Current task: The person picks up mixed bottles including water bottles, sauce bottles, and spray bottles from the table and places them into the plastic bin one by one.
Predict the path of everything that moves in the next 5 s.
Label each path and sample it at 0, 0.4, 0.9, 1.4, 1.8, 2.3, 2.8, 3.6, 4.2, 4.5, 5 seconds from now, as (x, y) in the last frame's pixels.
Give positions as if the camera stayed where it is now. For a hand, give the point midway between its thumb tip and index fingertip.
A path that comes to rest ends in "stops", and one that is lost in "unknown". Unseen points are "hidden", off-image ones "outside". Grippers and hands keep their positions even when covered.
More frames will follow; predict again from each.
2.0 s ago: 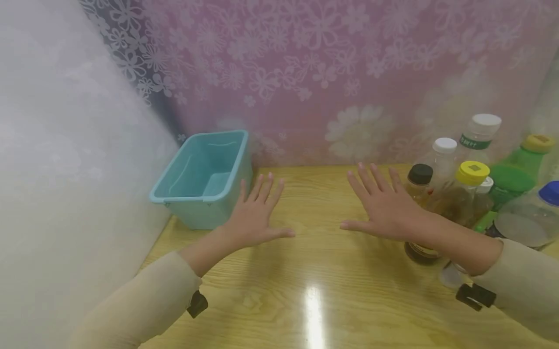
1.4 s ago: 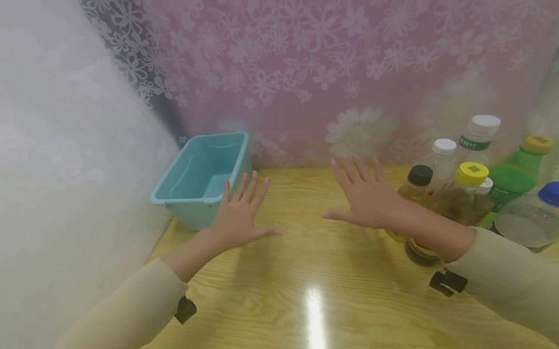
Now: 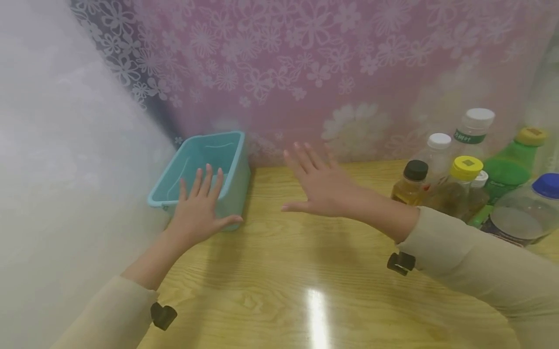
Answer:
teal plastic bin: (204, 179) (204, 179) (204, 179) (204, 179) (204, 179) (204, 179) (204, 181) (212, 182) (216, 182) (218, 183) (225, 184)
right hand: (288, 177) (279, 175) (258, 176) (239, 186) (231, 190) (220, 203) (227, 202) (235, 200) (241, 199) (245, 201) (251, 203)

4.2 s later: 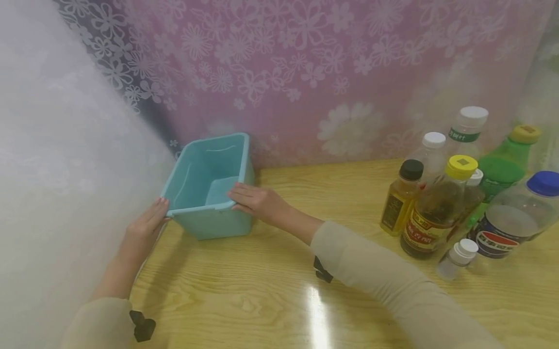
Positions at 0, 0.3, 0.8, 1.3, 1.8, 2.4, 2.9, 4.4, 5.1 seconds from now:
teal plastic bin: (211, 185) (212, 186) (220, 187) (226, 188) (231, 189) (235, 192) (242, 192) (266, 195) (278, 197)
left hand: (176, 211) (177, 213) (183, 214) (190, 214) (195, 217) (201, 221) (207, 221) (229, 224) (241, 227)
right hand: (237, 202) (241, 203) (247, 206) (251, 209) (258, 211) (267, 213) (273, 214) (302, 222) (317, 228)

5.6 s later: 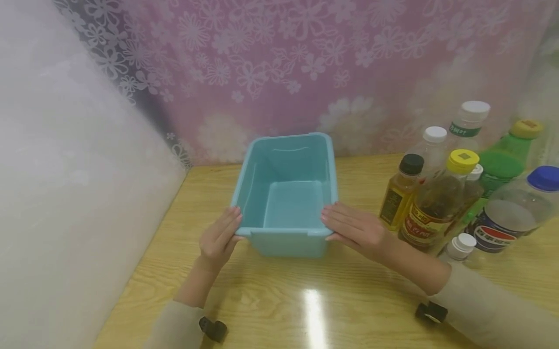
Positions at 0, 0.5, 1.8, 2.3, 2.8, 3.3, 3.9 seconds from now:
teal plastic bin: (288, 195) (298, 199) (324, 207) (331, 209) (336, 210) stops
left hand: (249, 226) (260, 233) (288, 254) (293, 259) (298, 260) (301, 256) (302, 254)
right hand: (330, 228) (343, 238) (378, 257) (391, 261) (450, 239) (468, 235) (457, 244)

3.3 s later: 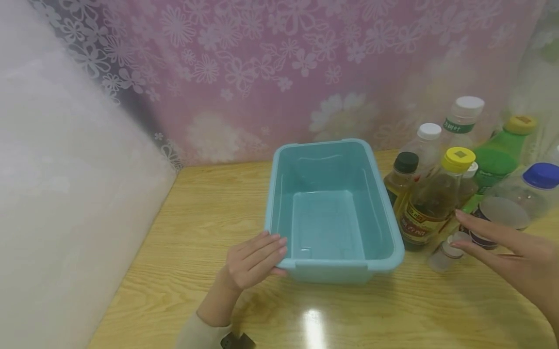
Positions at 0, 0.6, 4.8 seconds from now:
small clear bottle with white cap: (448, 252) (448, 252) (366, 164)
right hand: (464, 234) (453, 242) (382, 149)

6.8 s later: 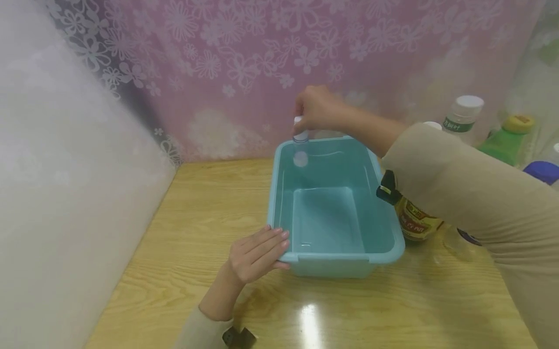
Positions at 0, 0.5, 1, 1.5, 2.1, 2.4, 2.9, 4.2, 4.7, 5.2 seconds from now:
small clear bottle with white cap: (300, 143) (296, 149) (295, 159) (298, 171) (300, 181) stops
right hand: (302, 129) (301, 138) (298, 148) (299, 161) (300, 169) (301, 172) (300, 172) (302, 140) (311, 132) (324, 136)

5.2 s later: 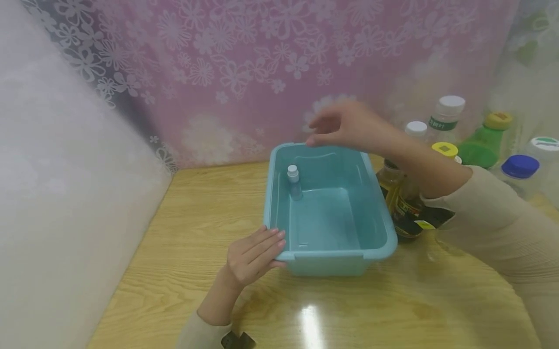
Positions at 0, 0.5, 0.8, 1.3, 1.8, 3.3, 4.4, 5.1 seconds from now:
large sauce bottle with yellow cap: (418, 196) (418, 196) (418, 196) (418, 196) (418, 196) (418, 203) (421, 208) (436, 193)
right hand: (314, 138) (349, 121) (374, 117) (404, 124) (419, 141) (424, 171) (428, 165) (451, 137)

